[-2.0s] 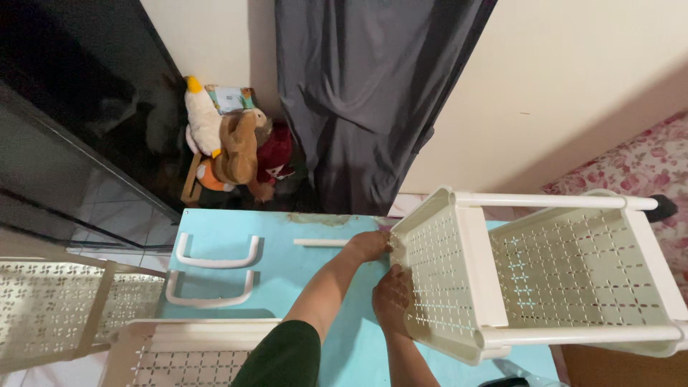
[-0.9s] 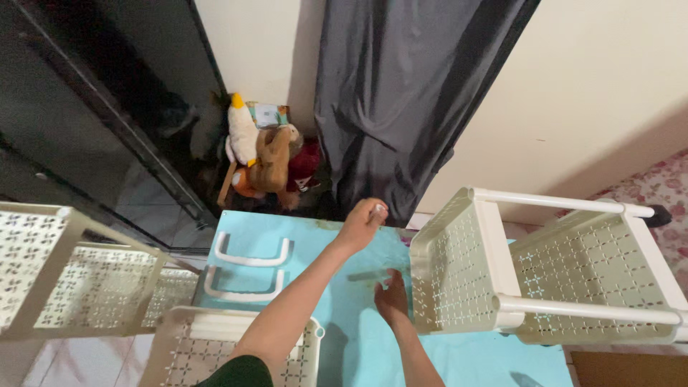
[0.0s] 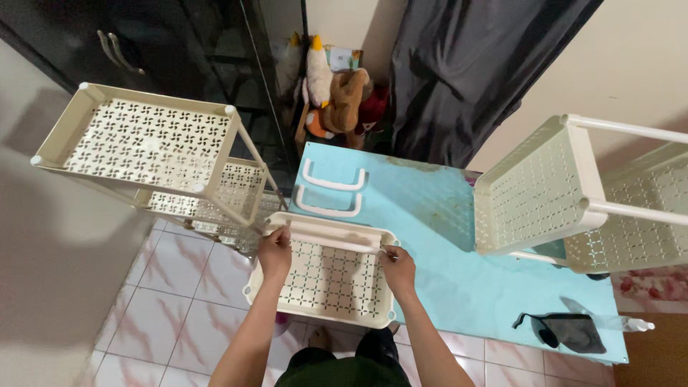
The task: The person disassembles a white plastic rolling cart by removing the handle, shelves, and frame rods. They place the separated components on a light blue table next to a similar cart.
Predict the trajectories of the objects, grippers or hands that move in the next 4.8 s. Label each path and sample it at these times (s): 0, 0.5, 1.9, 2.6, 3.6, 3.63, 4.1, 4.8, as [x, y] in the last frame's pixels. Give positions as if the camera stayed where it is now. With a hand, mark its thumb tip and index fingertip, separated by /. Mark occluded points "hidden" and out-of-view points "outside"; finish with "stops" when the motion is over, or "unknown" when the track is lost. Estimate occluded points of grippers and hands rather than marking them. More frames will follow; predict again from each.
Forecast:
white perforated shelf tray: [529, 193] [529, 193] [529, 193] [538, 181] [534, 180] [531, 180] [507, 183] [498, 180]
white cart base with black wheels: [634, 220] [634, 220] [634, 220] [668, 211] [676, 207] [673, 206] [654, 207] [655, 215]
white plastic rod: [537, 258] [537, 258] [537, 258] [566, 262] [560, 256] [560, 256] [544, 253] [548, 283]
white plastic rod: [645, 214] [645, 214] [645, 214] outside [680, 219] [675, 219] [636, 214] [656, 120]
left hand: [287, 235]/[286, 230] [290, 250]/[286, 242] [459, 247]/[450, 230] [586, 185]/[566, 190] [573, 234]/[552, 215] [565, 238]/[545, 218] [516, 239]/[511, 233] [522, 200]/[519, 188]
right hand: [381, 252]/[387, 248] [362, 270]/[374, 259] [581, 239]/[605, 211] [597, 219]/[620, 208] [644, 245]/[672, 240] [640, 249]/[663, 247] [639, 261]/outside [671, 219]/outside

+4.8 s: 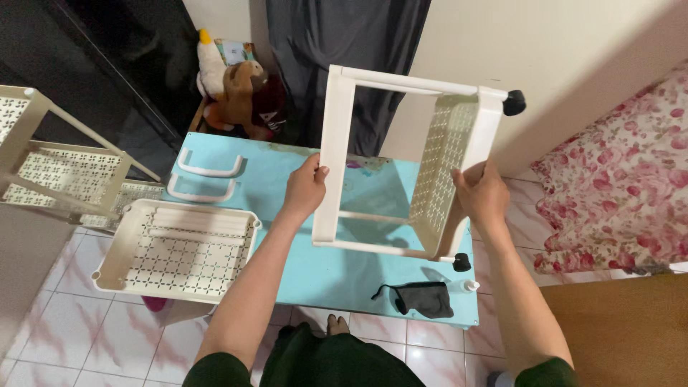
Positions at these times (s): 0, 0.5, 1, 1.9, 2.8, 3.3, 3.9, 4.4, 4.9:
white perforated shelf tray: [331, 156] [300, 192] [298, 188] [286, 191] [281, 193] [285, 190] [305, 191] stops
white cart base with black wheels: [454, 174] [409, 204] [404, 197] [397, 205] stops
white plastic rod: [376, 248] [348, 268] [346, 259] [354, 258] [352, 261] [346, 259] stops
white plastic rod: [412, 83] [362, 123] [356, 121] [344, 124] stops
left hand: [325, 169]/[325, 158] [295, 171]/[298, 168] [295, 167]/[297, 165] [289, 233]/[287, 240] [284, 232]/[285, 238] [277, 268]/[280, 246] [295, 270]/[294, 262] stops
right hand: [454, 174]/[474, 173] [410, 179]/[434, 180] [405, 173]/[431, 174] [293, 258]/[306, 247] [289, 259]/[304, 243] [291, 271]/[298, 262] [304, 275]/[317, 267] stops

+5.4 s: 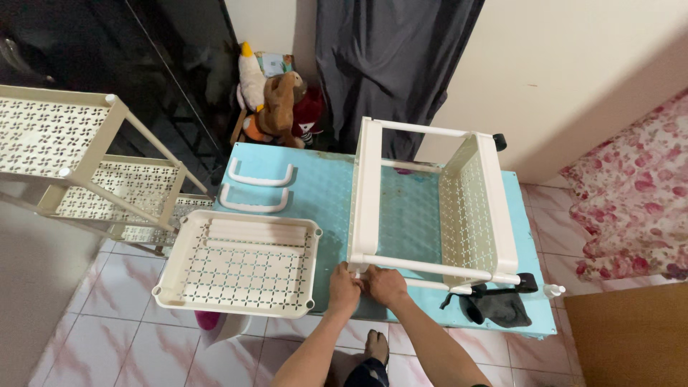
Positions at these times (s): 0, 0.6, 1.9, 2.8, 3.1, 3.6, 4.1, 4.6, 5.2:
white perforated shelf tray: [364, 195] [365, 194] [347, 169] [375, 213] [329, 234] [246, 268] [239, 265] [247, 264] [248, 263]
left hand: [356, 279]/[351, 268] [351, 277]/[347, 266] [348, 227]/[346, 226] [278, 297]/[288, 290] [231, 305]/[211, 277] [154, 309]/[154, 294] [160, 293]/[160, 282] [172, 293]/[170, 283] [171, 287]/[175, 279]
right hand: [357, 281]/[373, 271] [360, 287]/[371, 264] [384, 260]/[386, 253] [494, 228]/[488, 201] [436, 268]/[441, 236] [328, 314]/[339, 280] [309, 303]/[314, 284] [313, 297]/[321, 280] [310, 298]/[320, 280]

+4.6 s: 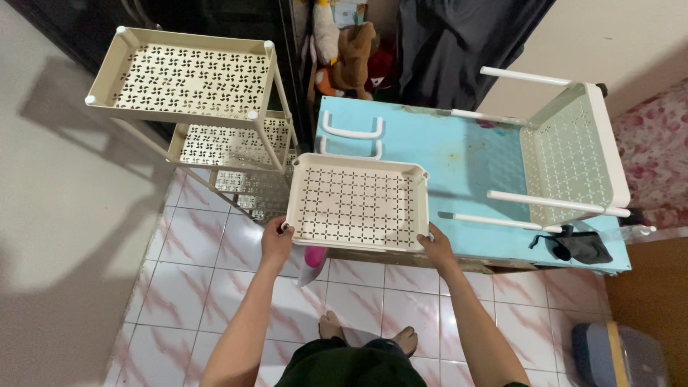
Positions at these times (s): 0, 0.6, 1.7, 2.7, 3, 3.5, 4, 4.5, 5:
white plastic rod: [544, 201] [544, 201] [544, 201] [544, 201] [534, 200] [521, 205] [523, 201] [521, 216] [561, 209]
left hand: [292, 228]/[287, 219] [290, 222]/[289, 216] [378, 228]/[362, 206] [571, 232]/[568, 206] [588, 222]/[585, 202] [606, 215]/[586, 215] [597, 216]/[584, 215] [591, 215]/[575, 212] [576, 159]/[568, 158]
right hand: [419, 235]/[422, 222] [416, 236]/[421, 221] [469, 241]/[480, 222] [611, 190]/[624, 173] [591, 173]/[610, 153] [589, 176]/[597, 154] [590, 174]/[598, 153] [593, 173]/[601, 154] [598, 225]/[599, 204]

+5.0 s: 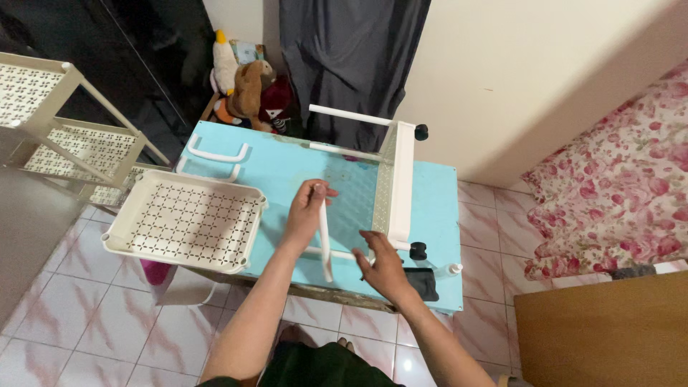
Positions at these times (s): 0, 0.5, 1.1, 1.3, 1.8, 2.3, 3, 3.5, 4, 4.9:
white cart base with black wheels: [394, 185] [394, 185] [394, 185] [394, 185] [394, 185] [394, 185] [394, 185] [394, 185] [393, 200] [390, 198]
white plastic rod: [325, 236] [317, 220] [241, 209] [202, 203] [184, 200] [190, 194] [129, 164] stops
left hand: [321, 186]/[328, 186] [265, 186]/[271, 181] [193, 200]/[196, 195] [164, 202]/[163, 197] [166, 207]/[163, 196] [176, 207]/[169, 193] [217, 183]/[212, 162] [321, 157]/[323, 140] [383, 135]/[386, 118] [387, 130]/[388, 126]
right hand: [355, 253]/[362, 233] [360, 251]/[360, 241] [308, 232]/[315, 219] [260, 231]/[272, 215] [228, 225]/[242, 216] [234, 226]/[250, 211] [268, 196]/[282, 170] [378, 155]/[395, 132] [395, 137]/[403, 121] [393, 136]/[400, 121]

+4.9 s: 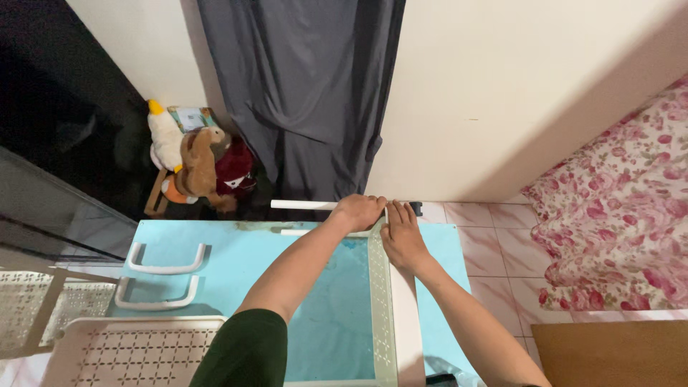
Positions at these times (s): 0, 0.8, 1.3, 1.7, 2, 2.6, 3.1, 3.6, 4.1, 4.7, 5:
white cart base with black wheels: [393, 301] [394, 302] [401, 302] [401, 302] [401, 302] [401, 302] [401, 302] [401, 302] [397, 301] [406, 299] [403, 289]
white plastic rod: [325, 205] [321, 220] [303, 258] [238, 315] [198, 355] [171, 343] [176, 332] [164, 341] stops
left hand: [376, 212]/[377, 204] [377, 210]/[367, 206] [299, 217]/[303, 208] [172, 293]/[182, 280] [122, 350]/[125, 343] [124, 351]/[119, 336] [132, 344]/[125, 325] [138, 376]/[114, 357] outside outside [375, 363]/[388, 371]
right hand: [385, 226]/[390, 203] [386, 225]/[392, 203] [352, 262]/[359, 232] [296, 351]/[294, 334] [258, 371]/[260, 354] [209, 367]/[226, 339] [208, 358]/[228, 331] [243, 386]/[257, 359] [406, 332]/[440, 316] [405, 308]/[431, 311] [423, 304]/[435, 310]

